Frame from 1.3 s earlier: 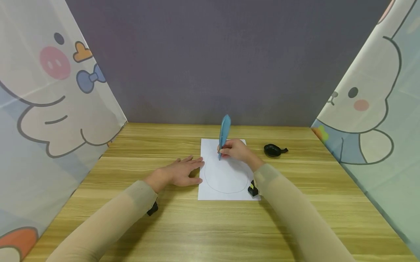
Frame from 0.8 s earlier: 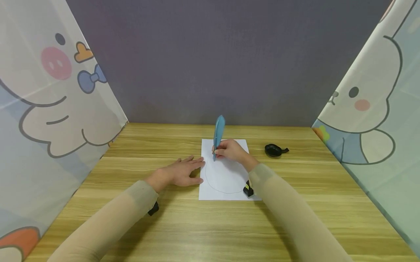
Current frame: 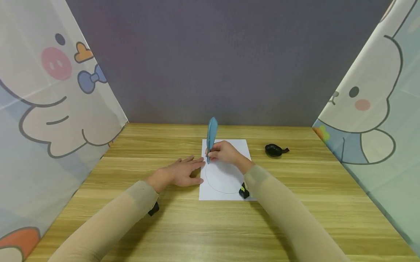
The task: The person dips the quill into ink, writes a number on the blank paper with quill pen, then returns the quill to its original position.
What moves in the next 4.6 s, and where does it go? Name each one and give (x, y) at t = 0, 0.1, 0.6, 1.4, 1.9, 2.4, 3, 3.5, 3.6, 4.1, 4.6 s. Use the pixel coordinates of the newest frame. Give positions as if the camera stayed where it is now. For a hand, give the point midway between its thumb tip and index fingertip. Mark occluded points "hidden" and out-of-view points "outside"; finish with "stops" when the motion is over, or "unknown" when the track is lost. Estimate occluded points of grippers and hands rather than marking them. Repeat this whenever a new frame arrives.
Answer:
blue feather quill pen: (211, 138) (210, 139) (211, 139) (240, 135) (256, 135) (270, 136) (271, 139) (275, 136) (276, 136) (278, 140) (276, 148)
right hand: (206, 156) (206, 156) (206, 156) (233, 151) (249, 152) (263, 153) (265, 152) (270, 148) stops

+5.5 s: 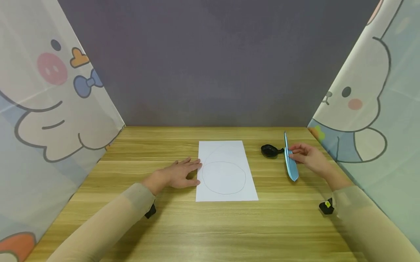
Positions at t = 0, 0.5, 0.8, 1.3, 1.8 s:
blue feather quill pen: (289, 158) (291, 164) (291, 165) stops
right hand: (291, 153) (292, 159) stops

